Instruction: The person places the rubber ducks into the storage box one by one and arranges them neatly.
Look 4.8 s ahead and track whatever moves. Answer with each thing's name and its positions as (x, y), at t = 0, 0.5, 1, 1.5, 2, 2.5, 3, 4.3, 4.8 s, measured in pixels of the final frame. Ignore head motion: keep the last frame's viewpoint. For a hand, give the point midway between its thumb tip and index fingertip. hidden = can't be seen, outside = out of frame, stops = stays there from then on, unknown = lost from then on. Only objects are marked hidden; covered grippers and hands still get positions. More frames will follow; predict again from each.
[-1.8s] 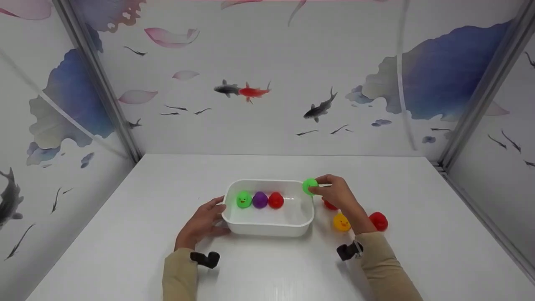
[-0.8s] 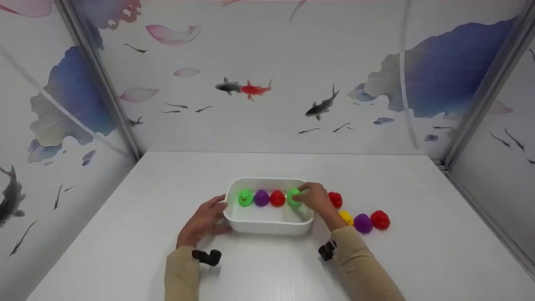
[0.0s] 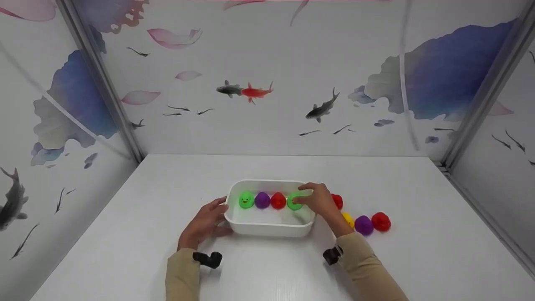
red rubber duck: (336, 201) (336, 201) (336, 201) (336, 201) (334, 201) (334, 201) (334, 196) (309, 186) (286, 188)
right hand: (300, 194) (325, 185) (339, 184) (340, 193) (339, 199) (339, 199) (338, 194) (311, 184) (289, 186)

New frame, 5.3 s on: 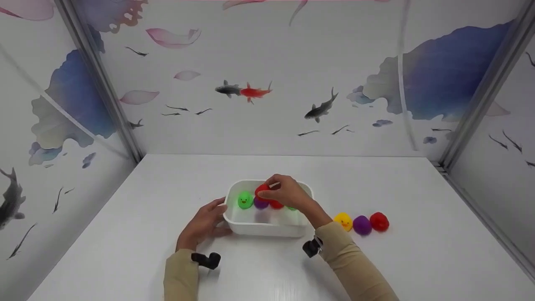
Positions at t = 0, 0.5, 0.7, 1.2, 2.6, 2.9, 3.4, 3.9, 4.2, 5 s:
red rubber duck: (263, 192) (252, 197) (249, 202) (243, 209) (241, 214) stops
right hand: (266, 191) (254, 195) (251, 201) (247, 208) (253, 207) (260, 207) (295, 197) (329, 197) (341, 195) (345, 211)

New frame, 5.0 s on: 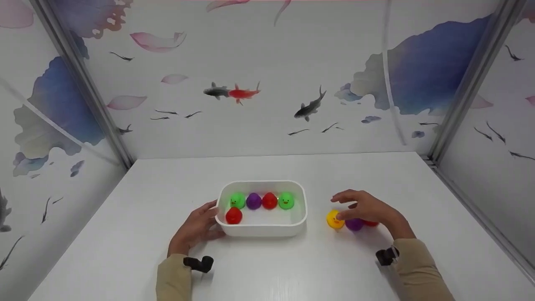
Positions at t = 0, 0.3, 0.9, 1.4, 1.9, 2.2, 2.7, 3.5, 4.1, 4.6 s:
yellow rubber duck: (335, 219) (335, 219) (334, 219) (333, 207) (326, 199) (317, 198) (299, 197) (270, 197) (257, 208) (251, 214)
right hand: (337, 208) (338, 212) (338, 216) (336, 205) (329, 199) (321, 198) (303, 196) (271, 197) (258, 206) (252, 210)

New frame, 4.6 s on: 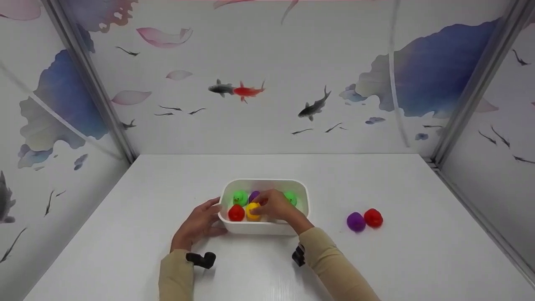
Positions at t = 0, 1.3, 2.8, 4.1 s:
right hand: (255, 208) (267, 208) (352, 202) (356, 221)

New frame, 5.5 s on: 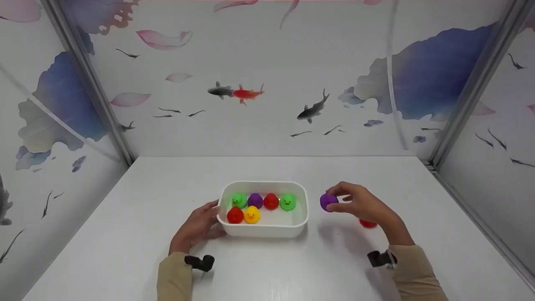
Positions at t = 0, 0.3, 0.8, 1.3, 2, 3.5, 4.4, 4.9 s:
purple rubber duck: (329, 201) (317, 202) (294, 201) (275, 205) (272, 212) (269, 216) stops
right hand: (329, 202) (319, 201) (294, 201) (275, 204) (272, 210) (302, 198) (359, 187) (370, 202)

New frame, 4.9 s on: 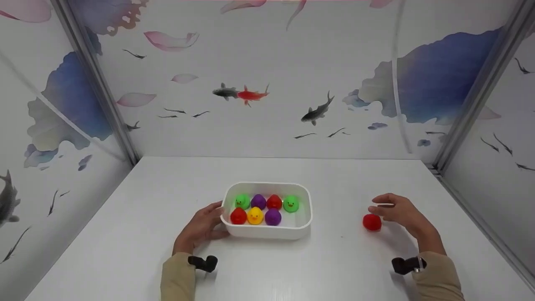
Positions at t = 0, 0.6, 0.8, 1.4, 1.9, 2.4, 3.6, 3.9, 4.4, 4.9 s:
red rubber duck: (372, 222) (372, 222) (371, 222) (371, 222) (366, 211) (361, 198) (317, 200) (301, 203) (297, 208) (293, 214)
right hand: (373, 205) (375, 216) (374, 218) (374, 219) (368, 209) (363, 195) (318, 197) (302, 201) (298, 205) (295, 210)

